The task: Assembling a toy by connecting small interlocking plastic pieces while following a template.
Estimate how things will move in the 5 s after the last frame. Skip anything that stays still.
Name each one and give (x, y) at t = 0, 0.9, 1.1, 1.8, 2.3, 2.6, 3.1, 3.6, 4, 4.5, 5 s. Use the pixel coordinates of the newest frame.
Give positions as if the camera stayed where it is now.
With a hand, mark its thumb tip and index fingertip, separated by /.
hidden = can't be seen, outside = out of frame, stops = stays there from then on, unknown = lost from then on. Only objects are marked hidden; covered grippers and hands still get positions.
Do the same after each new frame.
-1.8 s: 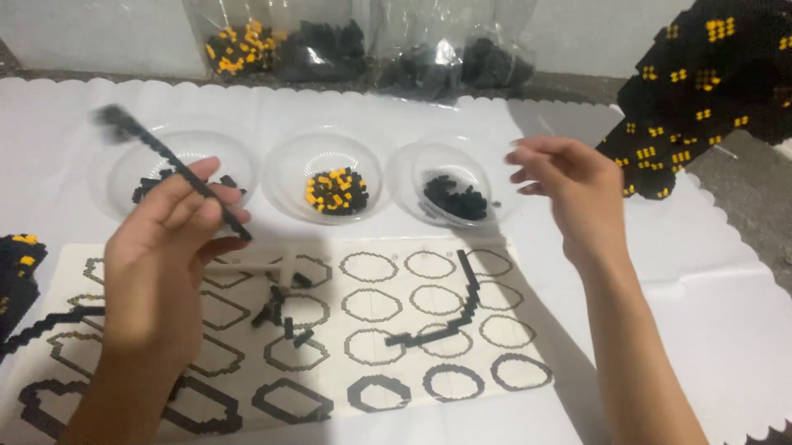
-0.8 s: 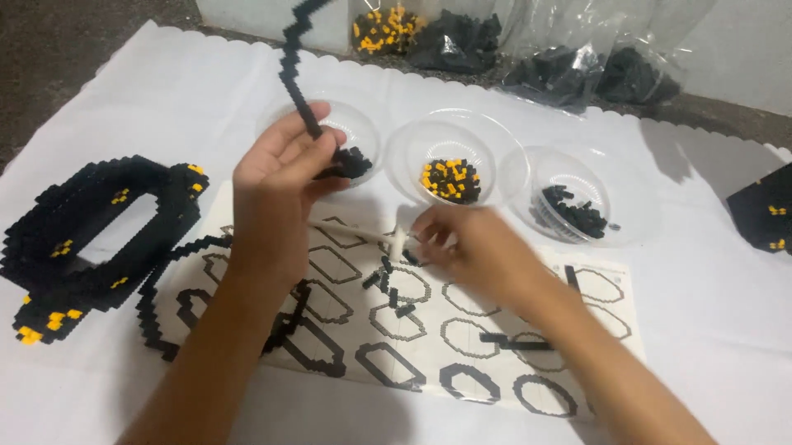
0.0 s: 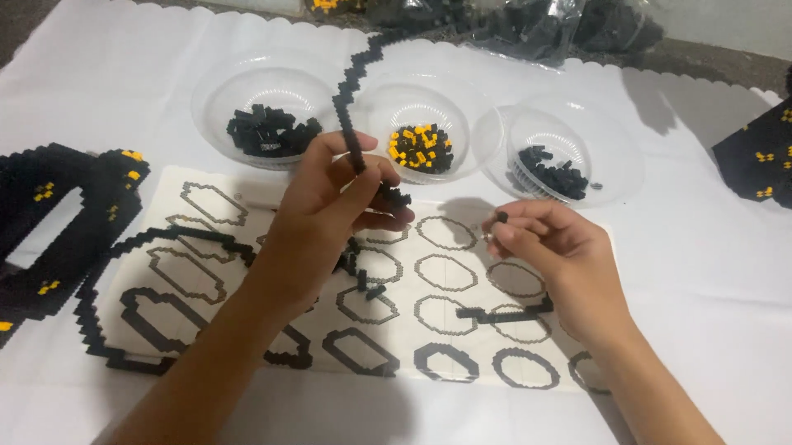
long curved black brick strip: (345, 91) (388, 135) (392, 137) (402, 138) (404, 142) (404, 143) (403, 141) (407, 141) (412, 146) stops
small black brick: (501, 218) (463, 252) (459, 252) (462, 254) (460, 255) (457, 257) (456, 257) (457, 259) (462, 259) stops
left hand: (374, 172)/(374, 155) (438, 247)/(431, 229) (438, 250)/(434, 232) (441, 250)/(445, 221) (439, 251)/(445, 220) (438, 251)/(444, 219) (437, 250)/(443, 218) (439, 252)/(446, 221) (442, 257)/(450, 224) stops
right hand: (501, 231)/(497, 219) (466, 260)/(453, 236) (464, 262)/(450, 236) (464, 268)/(464, 239) (462, 268)/(460, 241) (459, 272)/(460, 244) (458, 270)/(458, 242) (456, 276)/(460, 243) (458, 271)/(461, 238) stops

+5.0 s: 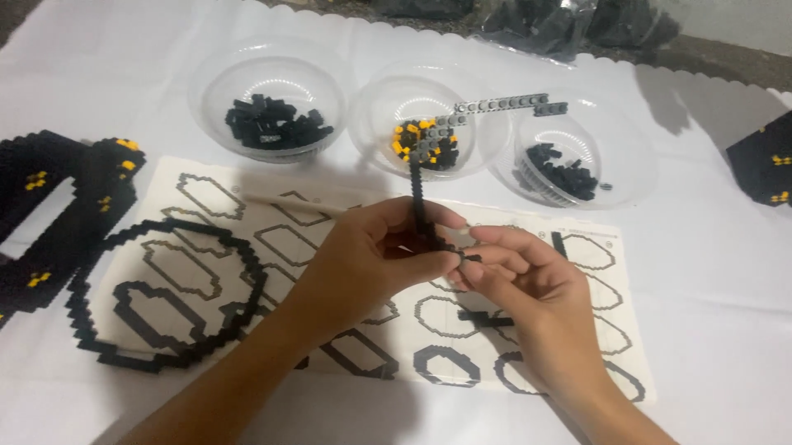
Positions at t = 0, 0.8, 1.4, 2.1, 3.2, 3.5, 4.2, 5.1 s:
long curved black brick strip: (423, 143) (426, 143) (432, 152) (449, 151) (410, 120) (437, 148) (440, 153) (406, 125)
small black brick: (471, 258) (477, 261) (480, 263) (491, 262) (447, 248) (465, 266) (474, 270) (494, 261)
left hand: (452, 259)/(461, 231) (437, 254)/(450, 220) (444, 256)/(455, 228) (453, 249)/(456, 235) (410, 212)/(415, 209) (430, 238)/(433, 231) (463, 270)/(451, 240) (437, 238)/(426, 201)
right hand: (471, 272)/(470, 237) (476, 273)/(482, 227) (469, 276)/(479, 226) (478, 270)/(491, 219) (540, 264)/(566, 267) (479, 285)/(463, 256) (476, 273)/(463, 288) (503, 265)/(489, 257)

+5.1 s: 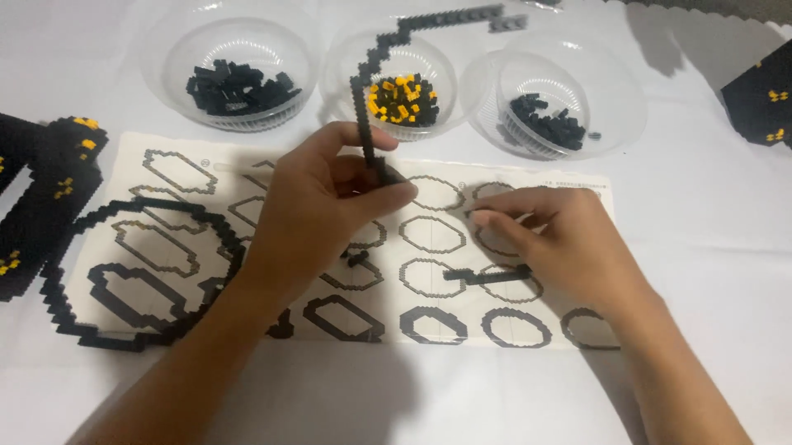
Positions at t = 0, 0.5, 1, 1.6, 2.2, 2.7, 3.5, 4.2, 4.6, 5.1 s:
long curved black brick strip: (366, 70) (371, 75) (366, 72) (379, 78) (390, 95) (426, 121) (417, 118) (407, 105) (397, 88) (395, 80)
short curved black brick strip: (520, 273) (520, 273) (532, 262) (531, 253) (463, 247) (522, 231) (525, 230) (514, 218) (524, 186) (533, 158)
left hand: (410, 192)/(396, 153) (412, 193)/(394, 163) (409, 192)/(392, 161) (415, 198)/(402, 170) (422, 214)/(412, 180) (445, 232)/(440, 199) (442, 224)/(433, 201) (429, 217)/(429, 187) (428, 205)/(420, 176) (433, 202)/(418, 172)
right hand: (483, 218)/(470, 212) (497, 211)/(484, 201) (490, 294)/(490, 271) (484, 266)/(494, 259) (476, 273)/(461, 230) (459, 254)/(446, 240) (466, 253)/(471, 208) (465, 245)/(474, 194) (460, 232)/(468, 203) (462, 216)/(467, 201)

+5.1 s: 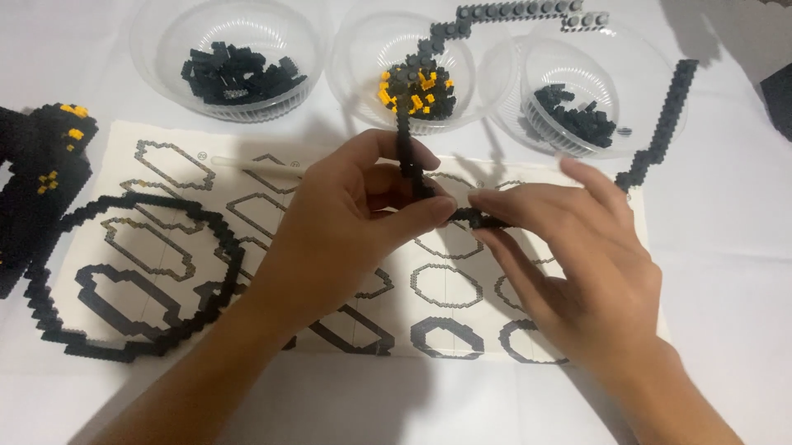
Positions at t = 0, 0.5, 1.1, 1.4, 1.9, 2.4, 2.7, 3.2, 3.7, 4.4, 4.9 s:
long curved black brick strip: (412, 68) (402, 79) (377, 73) (385, 70) (393, 63) (399, 64) (398, 69) (396, 71) (403, 75) (366, 121) (402, 182)
short curved black brick strip: (622, 184) (576, 166) (617, 146) (615, 196) (604, 190) (609, 193) (606, 199) (604, 200) (599, 198) (537, 222) (527, 288)
left hand: (451, 210)/(435, 174) (440, 205)/(427, 172) (420, 194)/(420, 165) (444, 194)/(430, 169) (446, 205)/(434, 167) (450, 205)/(437, 169) (448, 206)/(434, 171) (448, 205)/(431, 174) (451, 211)/(435, 177) (397, 195)/(406, 166) (436, 251)/(432, 212)
right hand: (483, 225)/(490, 209) (512, 203)/(596, 114) (510, 208)/(524, 129) (484, 218)/(470, 199) (487, 217)/(476, 207) (493, 218)/(483, 204) (489, 220)/(477, 207) (488, 223)/(475, 209) (488, 225)/(476, 211) (556, 236)/(533, 199) (617, 209)/(604, 193)

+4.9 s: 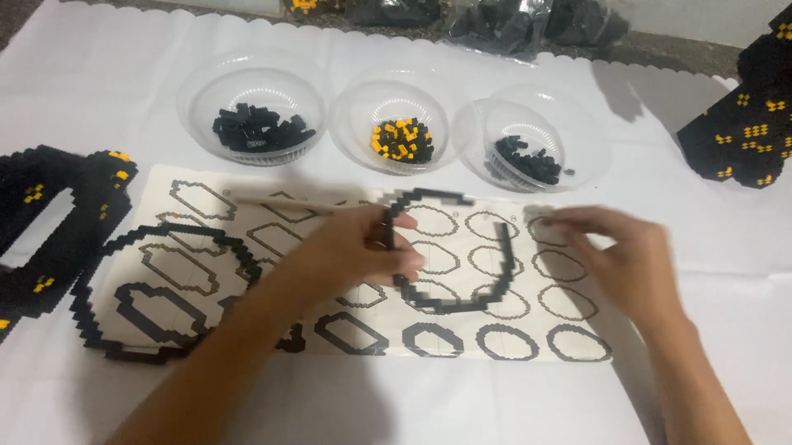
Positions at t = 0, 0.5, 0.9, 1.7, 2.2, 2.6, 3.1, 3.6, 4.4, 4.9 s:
small black brick: (478, 229) (484, 227) (443, 268) (449, 273) stops
small white plastic mallet: (303, 205) (303, 205) (325, 234) (415, 263) (411, 292) (383, 279) (368, 262) (383, 212) (418, 190) (441, 185)
left hand: (420, 262)/(416, 235) (375, 222)/(374, 208) (336, 251)/(343, 240) (383, 264)/(378, 291) (369, 318)/(389, 287) (329, 321)/(365, 270) (315, 304)/(353, 252) (334, 253)/(361, 204) (367, 215)/(406, 178) (396, 208)/(438, 178)
right hand: (560, 231)/(549, 219) (510, 239)/(493, 228) (457, 276)/(447, 257) (459, 312)/(455, 313) (460, 311)/(456, 317) (460, 311)/(454, 318) (458, 311)/(454, 317) (459, 310)/(454, 317) (450, 310)/(449, 318) (471, 290)/(463, 297)

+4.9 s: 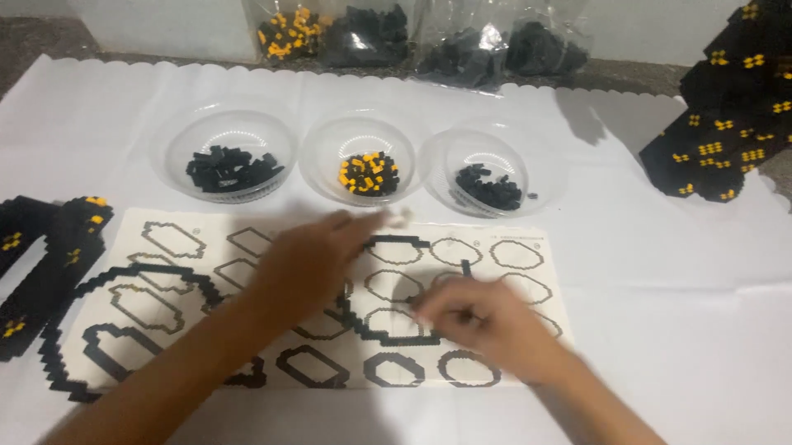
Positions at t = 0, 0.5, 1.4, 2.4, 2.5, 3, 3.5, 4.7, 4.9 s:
long curved black brick strip: (358, 251) (358, 251) (337, 260) (319, 255) stops
short curved black brick strip: (462, 320) (462, 320) (441, 346) (423, 331) stops
small white plastic mallet: (386, 220) (291, 224) (283, 227) stops
left hand: (356, 241)/(393, 211) (267, 234)/(277, 223) (342, 263)/(344, 229) (402, 322)/(423, 286) (407, 323)/(419, 306) (336, 249)/(340, 236) (264, 250)/(273, 247) (259, 263)/(278, 256) (276, 260)/(283, 252)
right hand: (427, 318)/(418, 326) (476, 276)/(469, 259) (466, 269)/(453, 254) (463, 280)/(446, 277) (464, 279)/(445, 278) (467, 271)/(450, 264) (469, 267)/(447, 257) (466, 269)/(448, 261) (462, 271)/(449, 260)

